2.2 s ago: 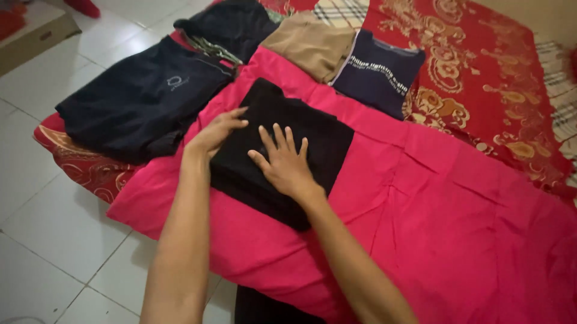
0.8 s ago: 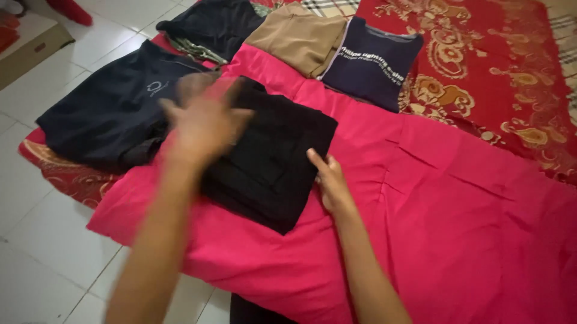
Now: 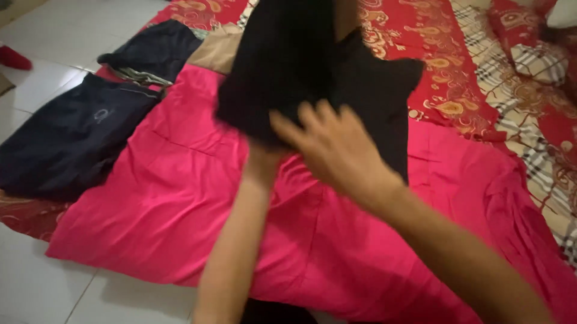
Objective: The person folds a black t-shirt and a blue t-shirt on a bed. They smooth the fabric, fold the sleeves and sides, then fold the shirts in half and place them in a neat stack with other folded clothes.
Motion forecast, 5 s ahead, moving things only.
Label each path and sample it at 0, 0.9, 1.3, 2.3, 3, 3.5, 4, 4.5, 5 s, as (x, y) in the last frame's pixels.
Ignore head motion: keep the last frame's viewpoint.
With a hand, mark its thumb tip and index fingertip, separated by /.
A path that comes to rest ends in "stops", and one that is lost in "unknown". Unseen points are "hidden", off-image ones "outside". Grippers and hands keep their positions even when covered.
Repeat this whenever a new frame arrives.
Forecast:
black pants with brown leather patch: (316, 81) (309, 180) (311, 186) (309, 175) (308, 177) (315, 178) (359, 183) (424, 46) (374, 79)
left hand: (248, 97)/(292, 92) (266, 141)/(252, 155) (267, 191)/(254, 190) (257, 145)/(243, 148) (281, 161)/(249, 146) (291, 184)/(281, 177) (349, 223)/(341, 215) (359, 156)/(349, 142) (353, 107)/(351, 92)
right hand: (308, 144)/(275, 117) (360, 144)/(355, 148) (374, 188)/(368, 197) (353, 139)/(365, 134) (341, 157)/(348, 135) (356, 183)/(355, 173) (390, 200)/(381, 198) (428, 66)/(429, 57) (392, 99)/(404, 95)

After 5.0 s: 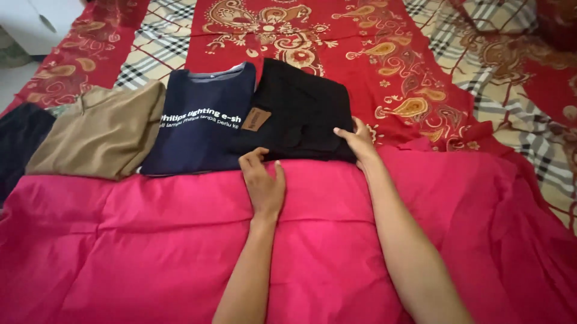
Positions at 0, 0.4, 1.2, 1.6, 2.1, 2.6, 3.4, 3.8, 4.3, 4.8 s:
cream polo shirt: hidden hidden outside outside (541, 295) (470, 249) (503, 219) (531, 212) (522, 201) (533, 204)
left hand: (278, 165)/(267, 150) (312, 171)/(310, 148) (449, 229)/(434, 198) outside/(557, 259) (464, 203)/(476, 199) (493, 222)/(475, 200) (525, 235)/(484, 202) outside/(514, 198) (570, 251)/(519, 215) outside/(539, 219)
right hand: (332, 127)/(347, 114) (333, 135)/(351, 115) (522, 220)/(539, 206) outside outside outside outside outside outside outside

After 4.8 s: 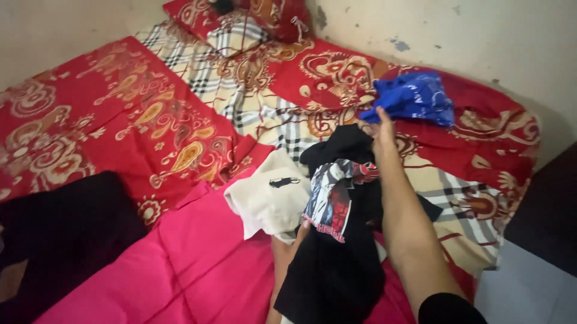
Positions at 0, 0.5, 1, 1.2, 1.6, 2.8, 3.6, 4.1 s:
cream polo shirt: (270, 200) (270, 199) (259, 210) stops
blue printed t-shirt: (412, 99) (376, 159) (351, 189) (286, 262) (276, 281) outside hidden hidden
left hand: (314, 218)/(290, 203) (305, 228)/(280, 215) (298, 233)/(283, 211) (236, 266)/(226, 245) (251, 304)/(234, 276) outside unknown
right hand: (376, 105)/(375, 109) (349, 183)/(331, 178) (300, 185)/(307, 178) (283, 239)/(281, 213) (321, 188)/(320, 192) (280, 302)/(244, 246) outside outside

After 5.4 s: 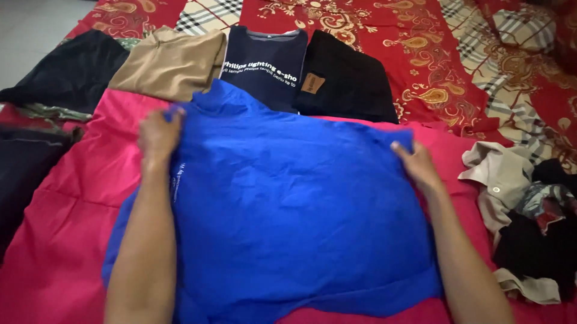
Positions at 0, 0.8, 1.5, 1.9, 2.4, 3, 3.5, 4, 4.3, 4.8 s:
blue printed t-shirt: (284, 212) (290, 207) (292, 188) (285, 205) (288, 216) (291, 239) (293, 246) (291, 242) (295, 239) (281, 221)
left hand: (181, 112)/(168, 118) (142, 117)/(142, 115) (180, 56)/(171, 42) (187, 109)/(163, 86) outside/(248, 304) outside outside outside (148, 160)/(133, 165) (143, 159)/(136, 162)
right hand: (393, 143)/(401, 142) (422, 134)/(440, 106) (421, 103)/(423, 100) (399, 147)/(419, 129) outside/(370, 296) outside outside/(434, 314) (390, 251)/(389, 224) (316, 146)/(321, 126) (227, 105)/(239, 95)

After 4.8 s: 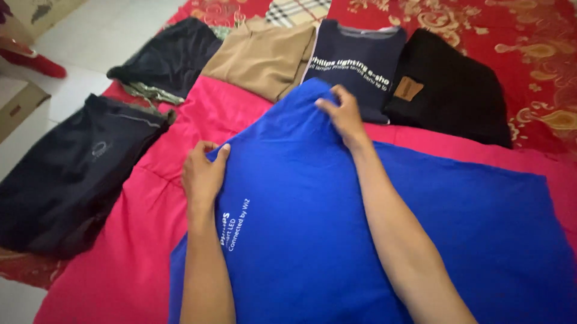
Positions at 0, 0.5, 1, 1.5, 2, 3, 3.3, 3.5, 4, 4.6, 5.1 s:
blue printed t-shirt: (347, 234) (347, 228) (349, 221) (343, 218) (350, 229) (337, 230) (354, 250) (352, 253) (354, 255) (365, 261) (364, 254)
left hand: (227, 147)/(218, 149) (257, 131)/(246, 131) (271, 119)/(258, 123) (286, 88)/(279, 92) (335, 121)/(329, 98) (451, 184)/(458, 158) (409, 188)/(397, 160) (384, 199)/(363, 168) (256, 191)/(236, 167) (264, 194)/(243, 168) (261, 169)/(245, 147)
right hand: (314, 102)/(325, 92) (337, 86)/(336, 65) (349, 94)/(351, 87) (368, 82)/(369, 72) (450, 170)/(468, 160) (479, 176)/(494, 164) (522, 210)/(551, 197) (493, 217)/(535, 198) (527, 253)/(559, 243) (362, 210)/(383, 186) (316, 181)/(330, 155)

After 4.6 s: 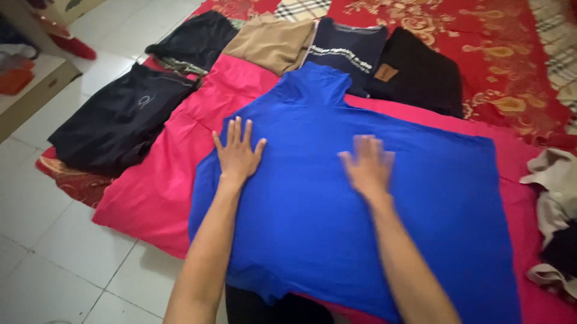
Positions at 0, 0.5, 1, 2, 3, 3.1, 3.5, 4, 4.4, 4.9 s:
blue printed t-shirt: (343, 202) (341, 198) (334, 192) (339, 203) (338, 218) (343, 215) (341, 213) (343, 210) (343, 216) (353, 212)
left hand: (266, 143)/(250, 125) (264, 126)/(251, 111) (278, 96)/(263, 96) (257, 101)/(259, 93) (244, 110)/(237, 117) (244, 115)/(243, 119) (247, 113)/(242, 122) (239, 110)/(235, 118) (235, 109)/(235, 121) (241, 110)/(238, 115)
right hand: (340, 156)/(356, 141) (306, 137)/(318, 120) (343, 119)/(361, 103) (481, 174)/(485, 163) (338, 170)/(345, 151) (309, 135)/(330, 124) (307, 206)/(295, 183) (281, 197)/(268, 183) (261, 231)/(257, 200) (273, 172)/(273, 155)

